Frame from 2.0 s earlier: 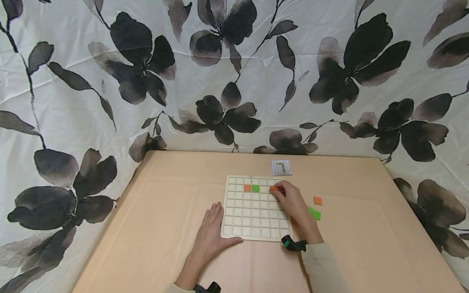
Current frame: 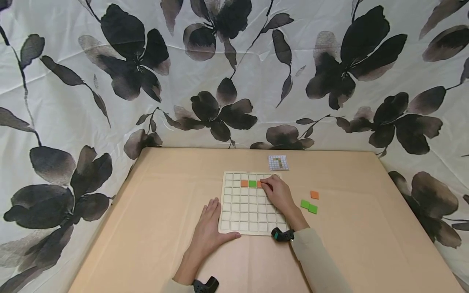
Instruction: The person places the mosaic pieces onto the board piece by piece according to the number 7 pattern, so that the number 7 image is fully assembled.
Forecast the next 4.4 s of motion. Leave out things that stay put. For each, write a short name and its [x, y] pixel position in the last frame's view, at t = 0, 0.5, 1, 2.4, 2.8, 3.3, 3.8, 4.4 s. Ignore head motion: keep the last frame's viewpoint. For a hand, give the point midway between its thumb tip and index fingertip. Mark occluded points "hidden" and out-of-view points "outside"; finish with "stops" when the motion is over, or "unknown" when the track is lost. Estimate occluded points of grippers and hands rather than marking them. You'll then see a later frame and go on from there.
right hand: [260, 183] [260, 183] [260, 183] [270, 183] [276, 185] [286, 188] [293, 189] [299, 194]

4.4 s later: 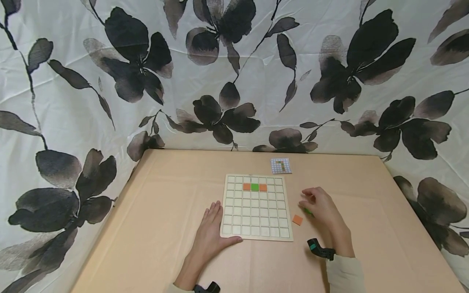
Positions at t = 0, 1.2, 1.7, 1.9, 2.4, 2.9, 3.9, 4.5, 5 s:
green square mosaic tile: [306, 210] [307, 208] [308, 204] [307, 201] [304, 199] [300, 195] [291, 194] [283, 194] [278, 195]
right hand: [302, 198] [306, 211] [304, 206] [303, 205] [302, 201] [300, 198] [291, 195] [284, 195] [279, 195]

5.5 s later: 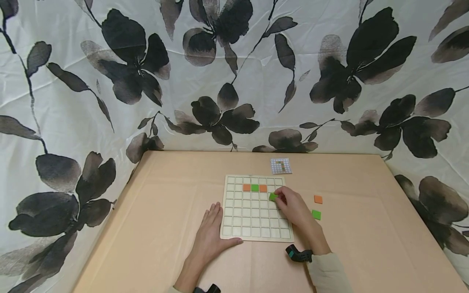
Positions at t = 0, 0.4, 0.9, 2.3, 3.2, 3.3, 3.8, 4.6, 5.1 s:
green square mosaic tile: [273, 197] [270, 197] [267, 196] [263, 195] stops
right hand: [274, 198] [271, 198] [268, 197] [264, 197] [264, 197] [264, 197] [265, 197] [267, 198] [271, 194]

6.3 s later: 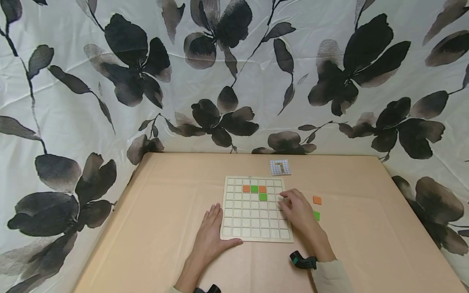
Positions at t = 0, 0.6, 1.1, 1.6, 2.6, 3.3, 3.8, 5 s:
right hand: [279, 200] [286, 203] [294, 204] [300, 206] [309, 213] [317, 207] [319, 204] [317, 207]

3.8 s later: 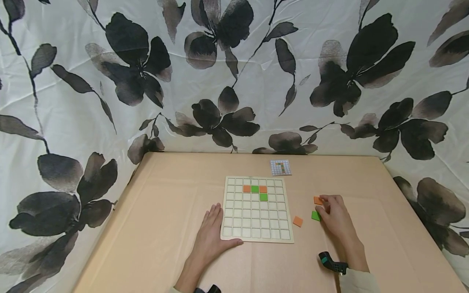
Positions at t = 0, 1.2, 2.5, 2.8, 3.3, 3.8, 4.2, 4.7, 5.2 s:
orange square mosaic tile: [317, 200] [317, 205] [315, 204] [315, 203] [311, 202] [306, 200] [301, 197] [293, 196] [286, 196]
right hand: [319, 204] [317, 208] [316, 206] [315, 205] [312, 203] [307, 202] [302, 199] [294, 198] [285, 198]

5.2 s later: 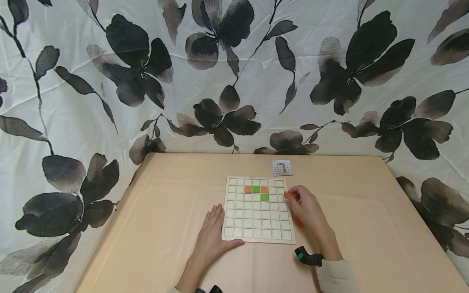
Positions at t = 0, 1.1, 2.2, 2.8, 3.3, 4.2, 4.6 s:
orange square mosaic tile: [288, 195] [275, 202] [268, 203] stops
right hand: [288, 197] [274, 203] [268, 204] stops

